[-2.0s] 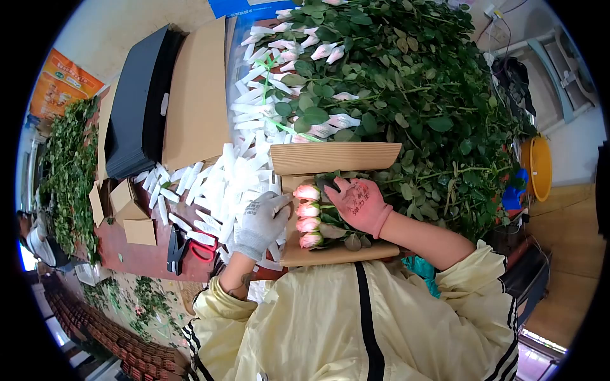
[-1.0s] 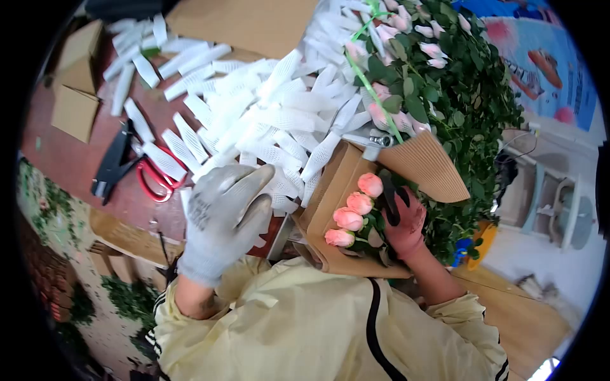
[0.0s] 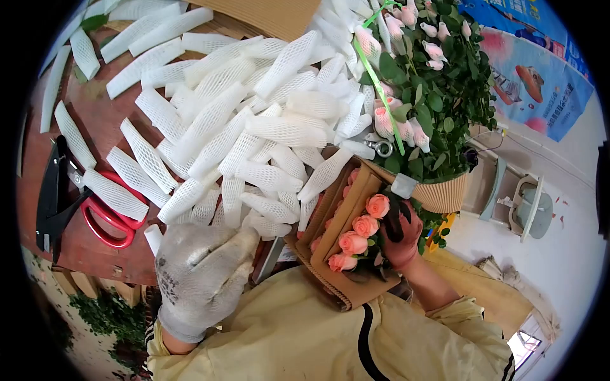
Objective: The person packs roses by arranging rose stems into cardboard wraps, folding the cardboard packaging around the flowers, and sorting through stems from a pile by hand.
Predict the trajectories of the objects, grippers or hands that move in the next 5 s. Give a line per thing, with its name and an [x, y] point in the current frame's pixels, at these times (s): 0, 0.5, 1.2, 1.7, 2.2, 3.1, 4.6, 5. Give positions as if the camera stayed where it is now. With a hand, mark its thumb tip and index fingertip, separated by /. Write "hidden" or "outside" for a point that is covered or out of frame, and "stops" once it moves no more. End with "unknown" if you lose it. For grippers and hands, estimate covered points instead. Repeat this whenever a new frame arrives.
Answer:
long-stemmed pink rose: hidden hidden hidden hidden hidden [444, 138] [502, 168] [550, 236]
white foam net sleeve: hidden hidden hidden hidden hidden [436, 123] [508, 138] [546, 159]
leafy rose with netted bud: hidden hidden hidden [445, 98] [488, 109] hidden hidden hidden
left hand: [239, 264]/[249, 241] [364, 279]/[384, 267] [385, 274]/[383, 259] [400, 288]/[397, 266] [476, 75]/[456, 38] [438, 116]/[434, 95] [434, 149]/[428, 135] [503, 178]/[486, 145]
right hand: [380, 223]/[386, 207] [398, 240]/[411, 222] [361, 265]/[364, 252] [433, 123]/[433, 114] [496, 126]/[496, 123] [443, 157]/[443, 142] [502, 179]/[502, 175] [560, 254]/[562, 252]

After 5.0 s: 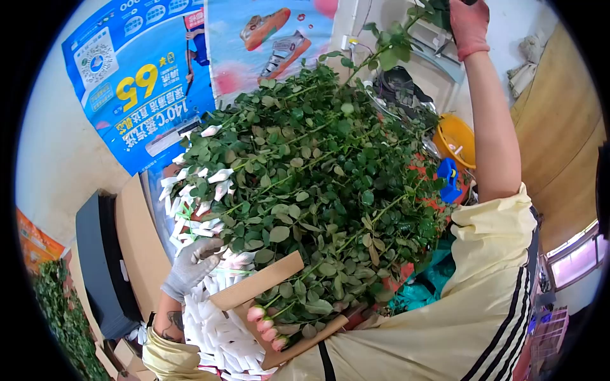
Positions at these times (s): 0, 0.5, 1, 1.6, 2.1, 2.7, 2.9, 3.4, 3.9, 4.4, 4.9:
long-stemmed pink rose: [419, 21] [260, 108] [271, 247] [271, 293] [309, 274] [326, 303] [310, 291] [516, 40] [275, 297] [283, 271] [264, 300]
white foam net sleeve: [222, 153] [144, 147] [216, 281] [238, 318] hidden hidden hidden hidden hidden hidden hidden
left hand: [219, 260]/[221, 243] [186, 275]/[186, 218] [208, 286]/[203, 266] [223, 330]/[220, 317] [262, 337]/[234, 302] [312, 332]/[294, 308] [293, 328]/[274, 296] [253, 348]/[243, 332] [284, 338]/[267, 322] [284, 337]/[262, 315] [286, 338]/[265, 316]
right hand: outside [291, 112]/[275, 105] [282, 247]/[284, 245] [308, 287]/[283, 275] [322, 282]/[299, 269] [332, 299]/[303, 288] [338, 281]/[320, 271] [523, 33]/[508, 21] [294, 295]/[278, 289] [299, 281]/[287, 274] [292, 299]/[269, 293]

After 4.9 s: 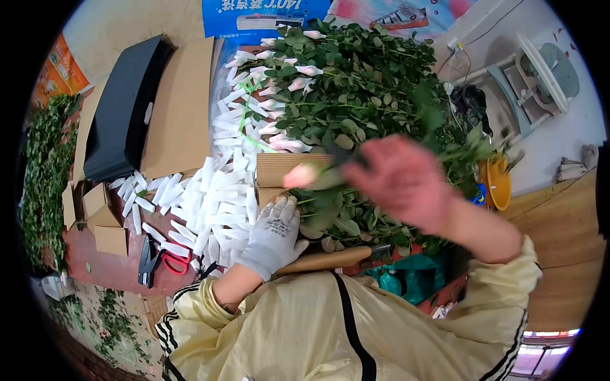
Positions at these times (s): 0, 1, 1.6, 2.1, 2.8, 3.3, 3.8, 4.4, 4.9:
long-stemmed pink rose: [348, 170] [312, 194] [304, 192] [305, 193] [303, 197] [301, 192] [296, 191] stops
left hand: [305, 241]/[295, 209] [302, 243]/[292, 216] [301, 241]/[292, 210] [303, 240]/[292, 211] [267, 217]/[285, 204] [292, 236]/[296, 209] [278, 225]/[281, 216] [304, 245]/[302, 225] [114, 232]/[100, 239]
right hand: [379, 180]/[358, 164] [314, 211]/[307, 199] [306, 199]/[302, 188] [304, 195]/[306, 192] [304, 201]/[300, 198] [312, 207]/[304, 194] [307, 207]/[302, 196] [311, 213]/[301, 199] [304, 209]/[294, 196]

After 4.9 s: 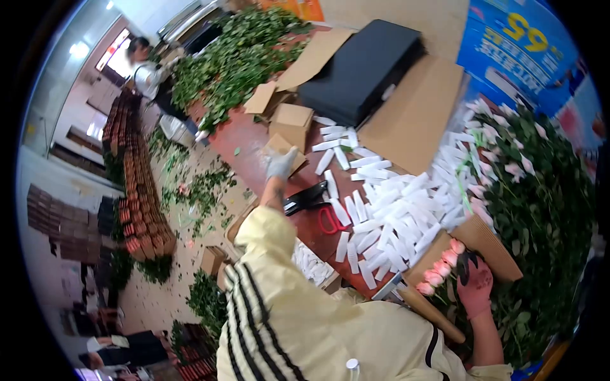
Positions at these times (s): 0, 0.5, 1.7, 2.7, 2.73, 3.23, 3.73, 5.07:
large corrugated cardboard sheet: hidden [265, 149] [396, 187] [468, 283] [467, 281] [484, 283] stops
small cardboard piece: [285, 153] [284, 152] hidden [367, 183] [367, 183] [341, 143] [459, 250] [444, 267]
left hand: [297, 153]/[276, 146] [278, 151]/[250, 148] [373, 185]/[370, 180] [451, 265]/[456, 230] [452, 262]/[456, 229] [356, 157]/[331, 140] [426, 251]/[430, 230] [445, 237]/[437, 233]
right hand: [462, 274]/[465, 260] [462, 273]/[465, 260] [474, 301]/[475, 281] [454, 298]/[454, 283] [449, 299]/[451, 283] [440, 295]/[453, 272] [457, 287]/[470, 258] [450, 278]/[448, 259]

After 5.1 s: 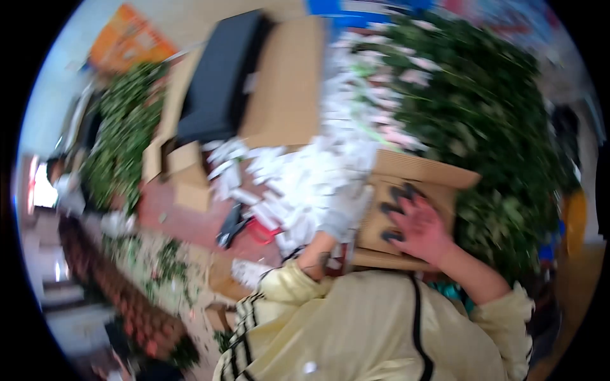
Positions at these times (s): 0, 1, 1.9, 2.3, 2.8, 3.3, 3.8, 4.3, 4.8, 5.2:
black plier stapler: [231, 226] [217, 221] [362, 155] [355, 167] [250, 218] [259, 211] [259, 211] hidden hidden hidden
leafy rose with netted bud: hidden hidden hidden hidden hidden hidden hidden [451, 83] [527, 42] hidden
left hand: [370, 188]/[362, 186] [217, 223]/[201, 204] [339, 166]/[325, 133] [331, 152]/[320, 135] [235, 211]/[224, 189] [234, 214]/[233, 187] [402, 260]/[410, 244] [400, 134]/[403, 113] [406, 84]/[408, 82] [414, 76]/[414, 78]
right hand: [396, 225]/[385, 206] [391, 241]/[394, 214] [390, 242]/[392, 214] [391, 240]/[391, 210] [402, 242]/[400, 212] [398, 242]/[395, 213] [453, 150]/[446, 133] [473, 77]/[471, 76] [531, 12]/[527, 2] [438, 105]/[437, 88]

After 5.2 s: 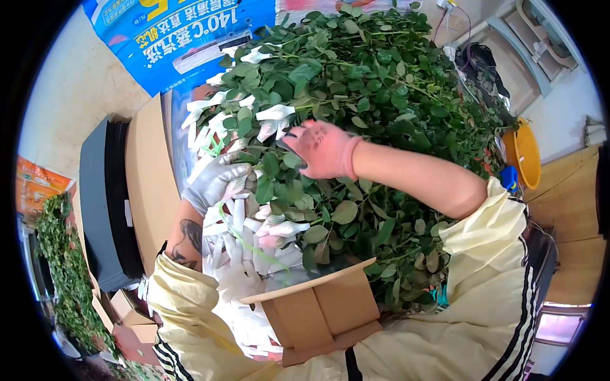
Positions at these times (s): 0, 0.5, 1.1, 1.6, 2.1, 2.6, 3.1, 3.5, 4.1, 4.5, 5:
leafy rose with netted bud: hidden [296, 114] [346, 108] [350, 99] [341, 183] hidden hidden hidden hidden hidden hidden
leafy rose with netted bud: hidden hidden hidden hidden hidden hidden [331, 59] [343, 59] [554, 45] [348, 201] [360, 202]
left hand: [247, 159]/[254, 152] [287, 215]/[287, 189] [250, 159]/[252, 141] [275, 190]/[275, 160] [285, 240]/[285, 211] [310, 231]/[303, 185] [312, 221]/[307, 199] [310, 224]/[319, 207] [310, 222]/[315, 197] [237, 191]/[245, 186] [306, 241]/[320, 209]
right hand: [301, 162]/[291, 142] [317, 123]/[312, 104] [370, 115]/[361, 98] [375, 110]/[364, 93] [375, 177]/[361, 159] [357, 140]/[340, 128] [334, 75]/[333, 67] [348, 86]/[342, 66] unknown

